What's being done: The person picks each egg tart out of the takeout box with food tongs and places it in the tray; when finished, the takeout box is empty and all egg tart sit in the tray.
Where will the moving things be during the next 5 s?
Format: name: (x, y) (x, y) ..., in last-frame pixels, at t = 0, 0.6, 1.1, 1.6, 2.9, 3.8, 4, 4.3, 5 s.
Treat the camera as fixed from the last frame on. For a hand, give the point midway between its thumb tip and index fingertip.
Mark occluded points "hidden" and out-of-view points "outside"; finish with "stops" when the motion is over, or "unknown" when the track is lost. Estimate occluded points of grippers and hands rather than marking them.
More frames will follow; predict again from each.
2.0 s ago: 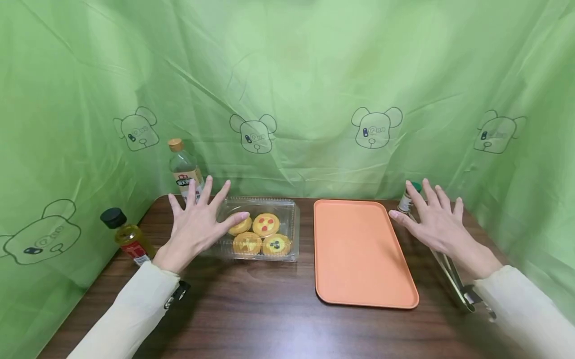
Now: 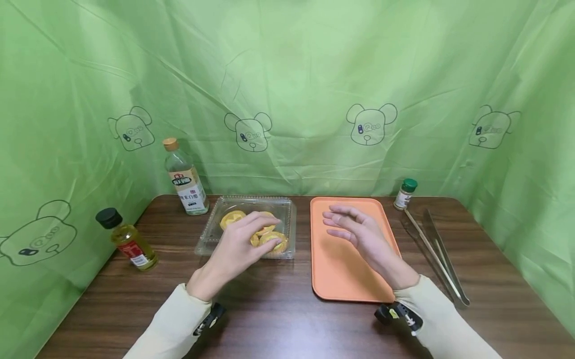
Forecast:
clear plastic takeout box: (248, 226) (248, 226) (248, 226) (249, 226) (250, 225) (252, 223) (252, 222) (252, 221) (261, 222)
left hand: (278, 234) (282, 249) (283, 252) (284, 258) (277, 258) (277, 254) (276, 246) (277, 247) (253, 246)
right hand: (332, 212) (308, 241) (296, 254) (291, 260) (289, 260) (291, 257) (290, 260) (290, 260) (304, 253)

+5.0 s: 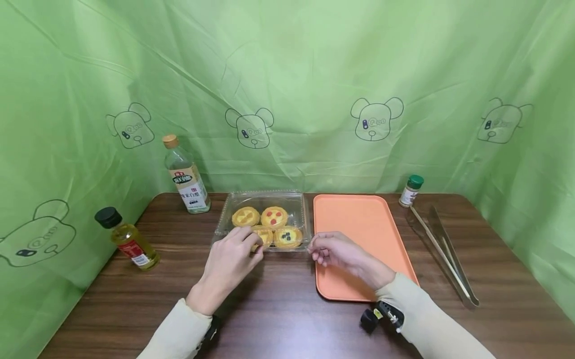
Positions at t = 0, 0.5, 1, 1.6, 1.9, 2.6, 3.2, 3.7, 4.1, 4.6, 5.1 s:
clear plastic takeout box: (264, 221) (267, 220) (270, 220) (269, 219) (267, 219) (265, 221) (262, 222) (261, 222) (262, 226) (262, 237) (262, 244)
left hand: (256, 246) (240, 247) (230, 249) (228, 247) (224, 239) unknown
right hand: (308, 252) (313, 249) (315, 250) (308, 250) (308, 253) (312, 259) (309, 255) (307, 266) (308, 276) (307, 288) (308, 294)

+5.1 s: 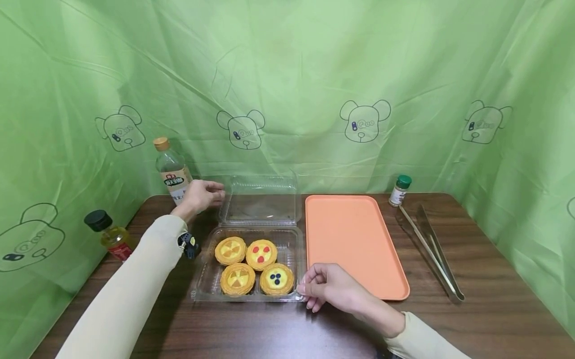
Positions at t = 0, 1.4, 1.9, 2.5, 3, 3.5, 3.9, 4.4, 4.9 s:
metal food tongs: (430, 252) (430, 252) (430, 252) (430, 252) (430, 252) (430, 252) (429, 251) (429, 249) (423, 230)
left hand: (220, 191) (220, 201) (210, 207) (208, 224) (214, 234) stops
right hand: (298, 291) (303, 291) (331, 261) (402, 220) (433, 223) (435, 233) (433, 235) (430, 237) (423, 224)

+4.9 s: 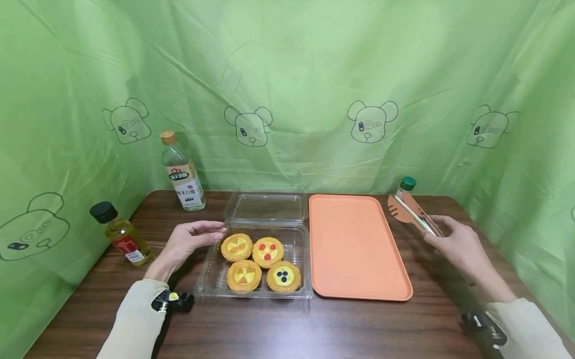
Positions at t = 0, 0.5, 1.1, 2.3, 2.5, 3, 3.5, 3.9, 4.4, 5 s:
metal food tongs: (429, 231) (388, 225) (337, 228) (320, 235) (322, 236) (321, 238) (316, 238) (313, 240) (317, 238) (332, 222)
egg tart with red berries: (268, 251) (268, 251) (268, 251) (268, 251) (268, 251) (268, 251) (266, 252) (266, 252) (268, 248) (281, 227)
right hand: (428, 226) (384, 224) (336, 229) (307, 241) (309, 242) (306, 244) (300, 244) (299, 248) (302, 241) (320, 229)

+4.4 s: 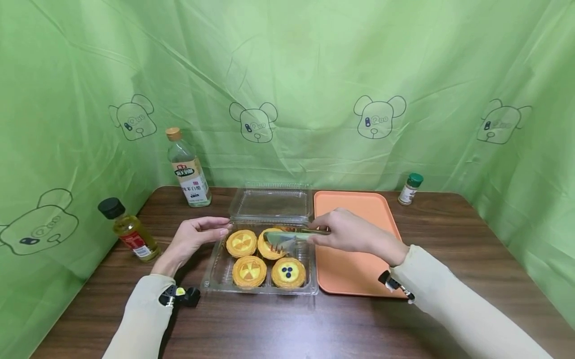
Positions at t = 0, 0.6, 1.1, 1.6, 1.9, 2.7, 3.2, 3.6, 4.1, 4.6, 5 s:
metal food tongs: (322, 235) (337, 220) (358, 209) (373, 202) (374, 200) (370, 207) (368, 206) (372, 205) (375, 205) (364, 210) (347, 218)
egg tart with red berries: (273, 244) (286, 224) (306, 206) (324, 193) (329, 190) (332, 198) stops
right hand: (307, 238) (325, 226) (348, 212) (364, 200) (365, 197) (364, 205) (363, 206) (365, 203) (365, 201) (352, 209) (338, 221)

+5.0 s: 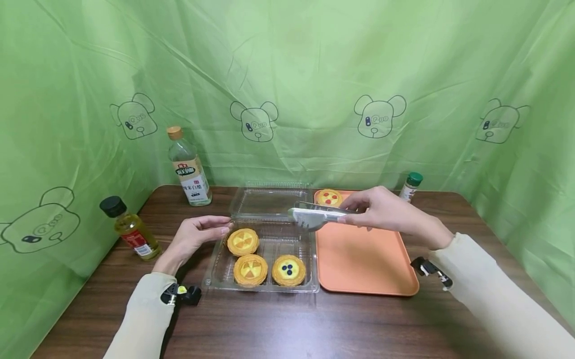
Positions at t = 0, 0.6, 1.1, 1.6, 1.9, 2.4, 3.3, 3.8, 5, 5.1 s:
metal food tongs: (348, 216) (330, 230) (321, 236) (317, 242) (318, 242) (322, 241) (334, 224) (361, 214) (399, 206) (401, 206)
egg tart with blueberries: (288, 270) (288, 270) (288, 270) (288, 270) (288, 272) (287, 269) (292, 241) (314, 219) (358, 198) (359, 198)
right hand: (339, 219) (327, 236) (319, 241) (316, 246) (315, 247) (317, 246) (329, 228) (354, 213) (394, 203) (396, 203)

